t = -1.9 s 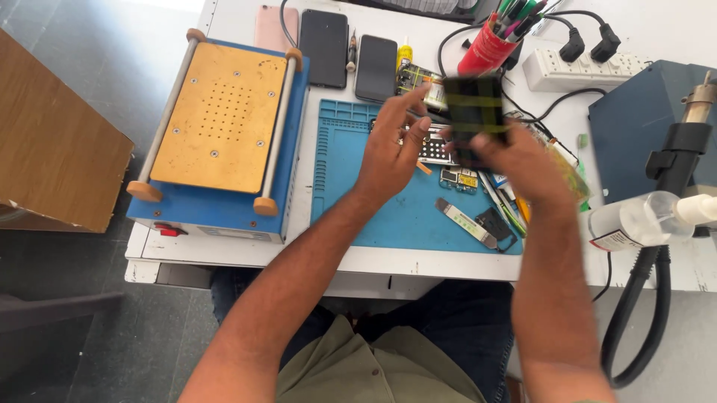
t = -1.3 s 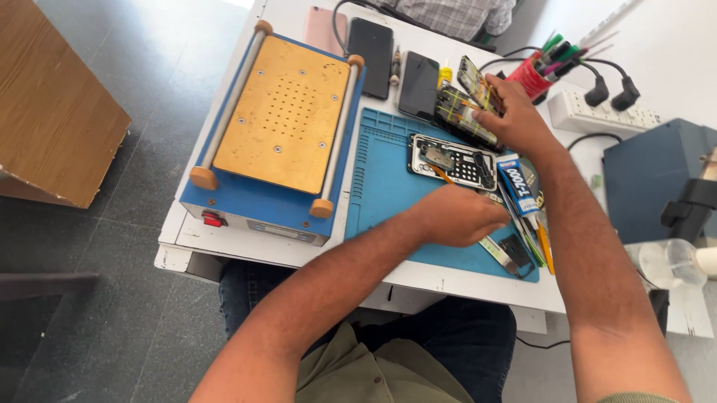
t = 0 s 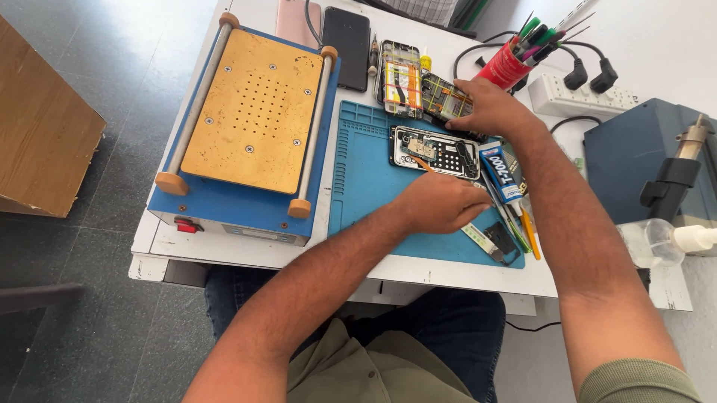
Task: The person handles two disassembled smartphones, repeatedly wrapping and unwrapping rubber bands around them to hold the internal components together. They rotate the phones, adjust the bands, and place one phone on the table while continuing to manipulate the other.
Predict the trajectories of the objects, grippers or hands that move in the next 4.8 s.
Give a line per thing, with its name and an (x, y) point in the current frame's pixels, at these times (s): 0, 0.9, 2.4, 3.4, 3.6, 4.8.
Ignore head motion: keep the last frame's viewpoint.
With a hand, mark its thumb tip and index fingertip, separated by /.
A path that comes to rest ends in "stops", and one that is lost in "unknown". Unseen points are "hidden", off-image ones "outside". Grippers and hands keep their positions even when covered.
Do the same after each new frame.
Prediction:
opened phone with white battery: (450, 103) (486, 157) (444, 190) (446, 202) (442, 191) (379, 129)
yellow-green rubber band: hidden hidden (454, 157) (473, 157) (506, 138) (401, 178)
red rubber band: hidden (469, 203) (415, 228) (409, 226) (408, 226) (387, 154)
left hand: (485, 209)/(486, 204) (468, 151)/(468, 99) (445, 186)/(457, 181) (447, 194)/(458, 197) (438, 184)/(459, 186) (344, 103)/(382, 98)
right hand: (445, 129)/(455, 76) (506, 157)/(470, 140) (474, 171)/(479, 164) (471, 149)/(471, 156) (506, 122)/(516, 133) (409, 176)/(402, 170)

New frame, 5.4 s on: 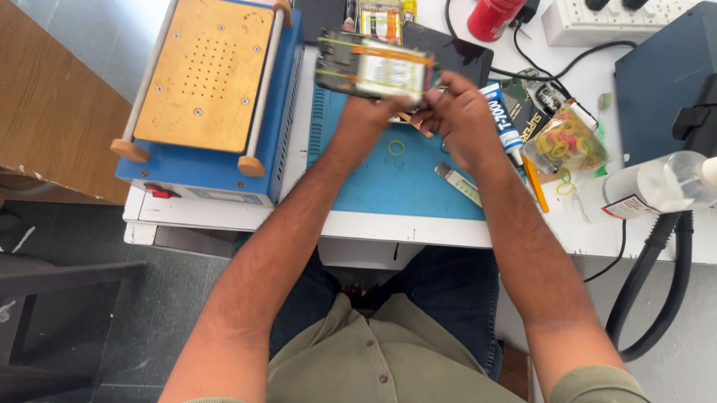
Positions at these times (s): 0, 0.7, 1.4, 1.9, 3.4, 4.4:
opened phone with white battery: (375, 69) (403, 130) (406, 130) (407, 141) (380, 98) (419, 128)
red rubber band: (401, 103) (425, 88) (425, 92) (438, 97) (416, 150) hidden
left hand: (406, 101)/(403, 72) (396, 83)/(430, 78) (404, 89)/(431, 74) (407, 96)/(439, 87) (346, 74)/(388, 47) (412, 100)/(427, 87)
right hand: (434, 92)/(425, 82) (440, 96)/(444, 80) (438, 108)/(444, 106) (458, 106)/(467, 118) (417, 155)/(428, 149) (437, 107)/(439, 99)

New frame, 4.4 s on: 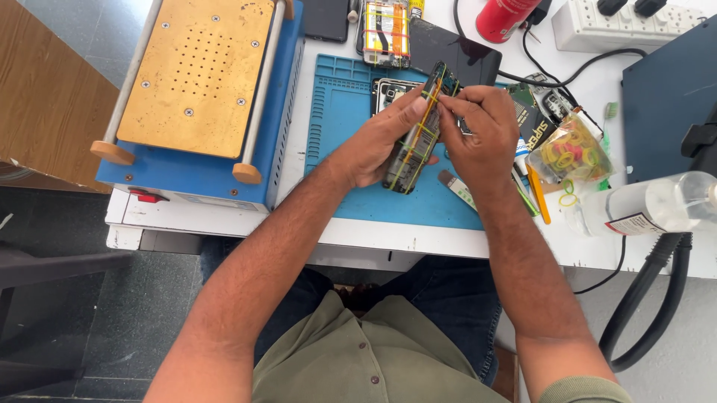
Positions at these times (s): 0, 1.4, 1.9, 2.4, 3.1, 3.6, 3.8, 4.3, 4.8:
opened phone with white battery: (421, 129) (396, 117) (411, 149) (382, 100) (406, 116) (411, 131) (408, 128) (406, 133) (414, 143)
yellow rubber band: (432, 98) (435, 85) (459, 94) (429, 120) hidden hidden hidden hidden hidden
yellow rubber band: hidden hidden hidden hidden (406, 115) (412, 120) (413, 120) (416, 124) (460, 106)
left hand: (416, 100)/(431, 86) (382, 83)/(434, 96) (426, 122)/(429, 112) (360, 69)/(390, 56) (378, 84)/(424, 96) (421, 118)/(421, 102) (423, 134)/(417, 96) (410, 152)/(415, 98) (413, 169)/(429, 119)
right hand: (441, 108)/(444, 100) (462, 103)/(460, 96) (470, 90)/(466, 93) (434, 114)/(435, 112) (417, 128)/(421, 113) (415, 124)/(429, 123) (425, 131)/(430, 129) (431, 127)/(427, 138) (476, 90)/(469, 102)

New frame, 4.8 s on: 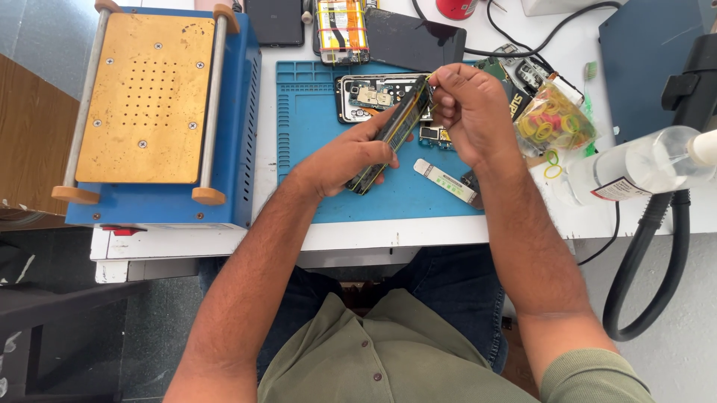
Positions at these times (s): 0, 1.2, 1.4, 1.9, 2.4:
opened phone with white battery: (390, 134) (343, 75) (331, 74) stops
yellow rubber band: (429, 90) (385, 144) (387, 140) (393, 141) (393, 141)
left hand: (391, 161)/(403, 107) (348, 82)/(344, 47) (340, 81)/(333, 45) stops
right hand: (444, 71)/(438, 84) (381, 149)/(390, 132) (380, 143)/(390, 133) (397, 120)/(391, 108) (396, 115)/(389, 107)

